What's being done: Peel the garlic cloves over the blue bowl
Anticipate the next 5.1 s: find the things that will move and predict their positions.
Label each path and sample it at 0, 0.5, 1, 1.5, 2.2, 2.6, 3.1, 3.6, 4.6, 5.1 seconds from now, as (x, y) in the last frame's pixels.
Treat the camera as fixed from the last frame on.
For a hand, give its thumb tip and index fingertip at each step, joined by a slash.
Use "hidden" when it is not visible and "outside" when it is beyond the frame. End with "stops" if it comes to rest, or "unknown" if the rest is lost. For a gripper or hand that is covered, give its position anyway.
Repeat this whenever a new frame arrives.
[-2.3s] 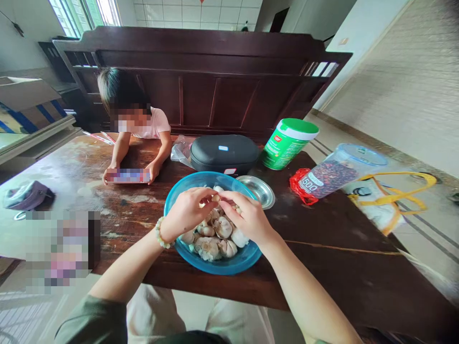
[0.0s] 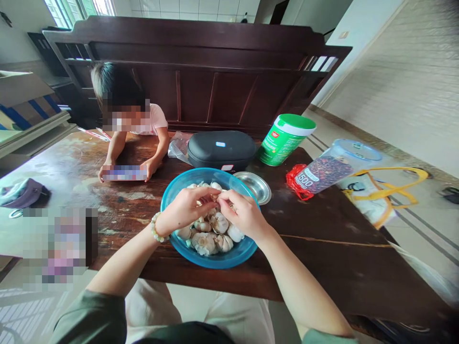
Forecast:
left hand: (216, 204)/(223, 195) (214, 197)/(218, 192) (213, 191)/(213, 184) (216, 197)/(218, 194) (214, 191)/(215, 192) (217, 199)/(216, 204) (218, 203)/(217, 201) (217, 204)/(215, 198) (213, 205)/(208, 201) (214, 206)/(209, 201)
right hand: (222, 201)/(220, 206) (225, 199)/(222, 202) (221, 200)/(220, 205) (221, 200)/(219, 196) (220, 205)/(219, 208) (222, 202)/(217, 203) (225, 198)/(221, 199) (221, 201)/(217, 201) stops

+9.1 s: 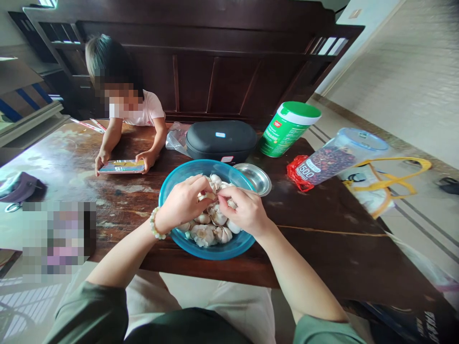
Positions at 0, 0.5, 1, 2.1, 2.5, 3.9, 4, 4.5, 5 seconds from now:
small garlic clove: (214, 195) (215, 193) (222, 191) (212, 186) (214, 188) (213, 191) (213, 191) (216, 194) (207, 185)
left hand: (210, 197)/(208, 195) (212, 199)/(212, 198) (218, 200)/(216, 193) (217, 186)/(210, 192) (214, 184)/(213, 195) (219, 192)/(213, 195) (218, 194)/(214, 195) (212, 197)/(211, 201) (210, 186)/(203, 189)
right hand: (222, 195)/(219, 198) (226, 191)/(224, 194) (231, 186)/(229, 189) (228, 189)/(225, 191) (223, 196)/(217, 198) (217, 193)/(214, 191) (218, 194)/(215, 193) (219, 195)/(217, 197) (223, 188)/(223, 191)

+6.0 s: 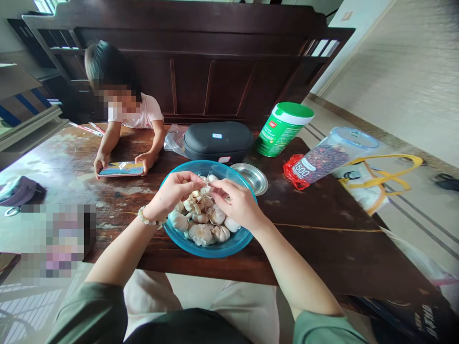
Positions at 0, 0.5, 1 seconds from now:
small garlic clove: (207, 183) (211, 191) (211, 194)
left hand: (207, 184)/(203, 187) (210, 194)/(209, 195) (209, 195)/(206, 197)
right hand: (214, 193)/(208, 187) (215, 194)/(212, 198) (215, 195)/(213, 199)

